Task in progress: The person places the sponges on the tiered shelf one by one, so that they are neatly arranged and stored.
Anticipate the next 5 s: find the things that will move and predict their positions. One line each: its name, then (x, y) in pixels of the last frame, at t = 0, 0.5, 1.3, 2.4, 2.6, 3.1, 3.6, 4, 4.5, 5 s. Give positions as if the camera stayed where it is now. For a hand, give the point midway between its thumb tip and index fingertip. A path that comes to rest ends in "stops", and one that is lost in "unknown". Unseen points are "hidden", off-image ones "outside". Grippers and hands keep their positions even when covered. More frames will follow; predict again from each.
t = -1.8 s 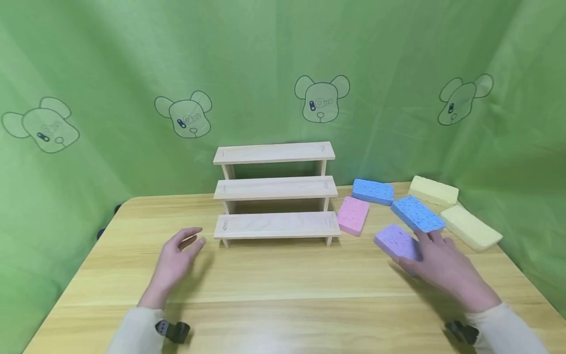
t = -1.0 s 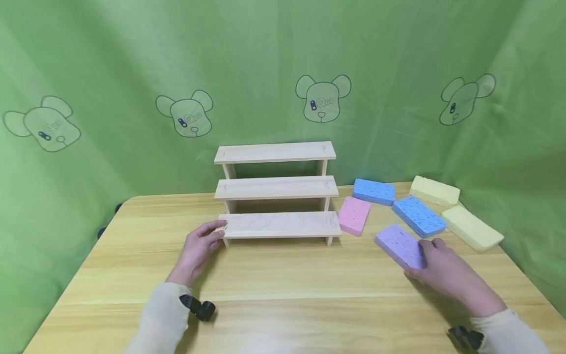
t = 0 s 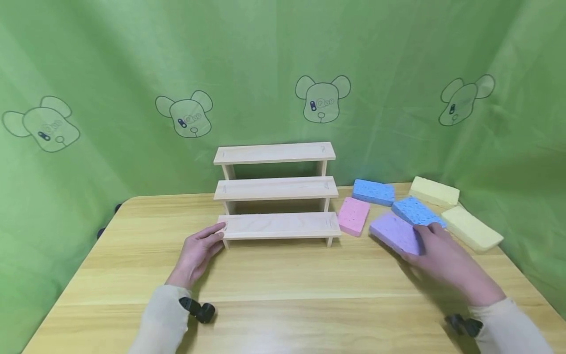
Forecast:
purple sponge: (396, 234) (381, 209) (357, 195) (325, 186) (320, 183) (307, 171) (284, 158) (279, 154) (272, 151) (268, 149)
right hand: (419, 239) (405, 213) (383, 199) (352, 187) (348, 185) (335, 171) (313, 158) (307, 153) (300, 150) (295, 148)

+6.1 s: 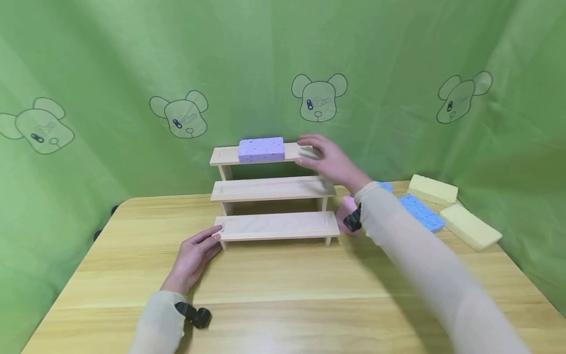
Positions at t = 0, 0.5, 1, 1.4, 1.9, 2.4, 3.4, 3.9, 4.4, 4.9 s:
blue sponge: (422, 213) (422, 213) (422, 213) (422, 213) (422, 213) (422, 213) (413, 210) (415, 211) (415, 207) (407, 196)
right hand: (310, 151) (341, 163) (365, 179) (388, 191) (420, 205) (437, 217) (438, 221) (442, 219) (441, 217) (432, 207)

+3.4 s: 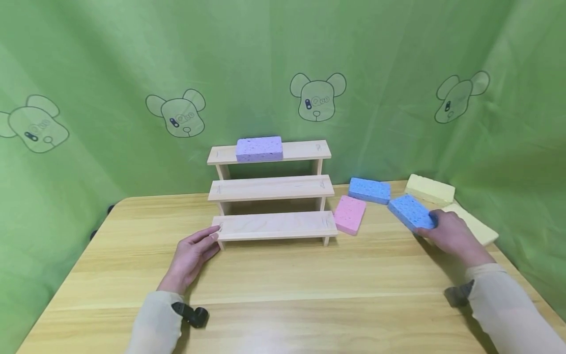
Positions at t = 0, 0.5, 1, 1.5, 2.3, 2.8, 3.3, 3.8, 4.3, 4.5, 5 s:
blue sponge: (413, 213) (415, 214) (415, 212) (406, 203) (379, 187) (359, 177) (343, 165) (329, 156) (316, 148) (313, 147) (309, 145)
right hand: (435, 220) (439, 219) (438, 216) (429, 207) (407, 192) (387, 180) (372, 168) (358, 157) (345, 147) (340, 146) (336, 142)

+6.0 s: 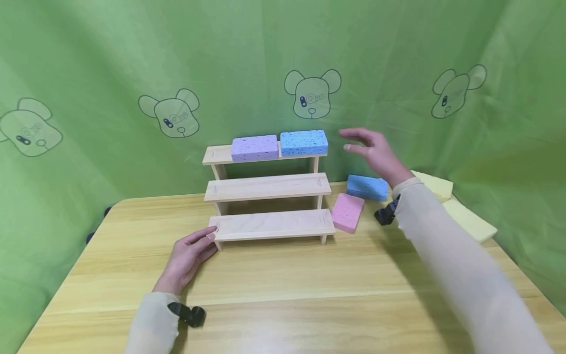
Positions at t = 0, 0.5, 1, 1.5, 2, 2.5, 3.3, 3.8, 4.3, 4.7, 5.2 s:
yellow sponge: (468, 219) (468, 219) (468, 219) (468, 219) (468, 219) (468, 219) (468, 219) (456, 220) (454, 219) (452, 222) (451, 213)
right hand: (355, 140) (374, 158) (397, 169) (422, 180) (445, 196) (459, 207) (475, 221) (480, 229) (483, 227) (483, 223) (482, 215)

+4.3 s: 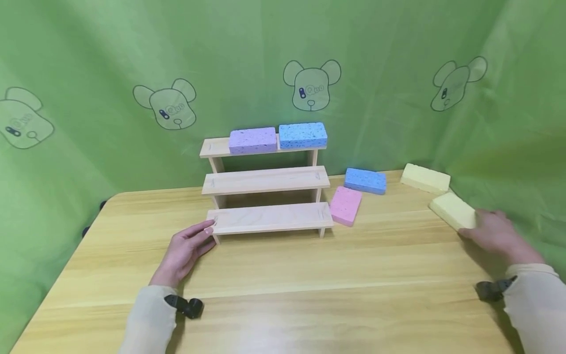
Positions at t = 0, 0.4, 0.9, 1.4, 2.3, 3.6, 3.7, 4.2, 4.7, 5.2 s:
yellow sponge: (456, 212) (455, 216) (454, 207) (431, 199) (393, 194) (352, 190) (350, 190) (335, 187) (327, 186) (315, 184)
right hand: (480, 221) (479, 217) (479, 209) (457, 201) (420, 196) (380, 190) (377, 189) (364, 186) (356, 185) (343, 184)

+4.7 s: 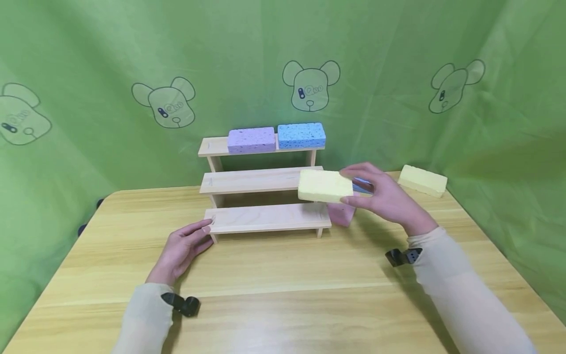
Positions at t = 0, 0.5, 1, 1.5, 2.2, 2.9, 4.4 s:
yellow sponge: (325, 187) (313, 184) (298, 183) (283, 183) (267, 181) (252, 180) (247, 178)
right hand: (354, 186) (341, 184) (326, 183) (311, 180) (294, 178) (280, 177) (305, 182)

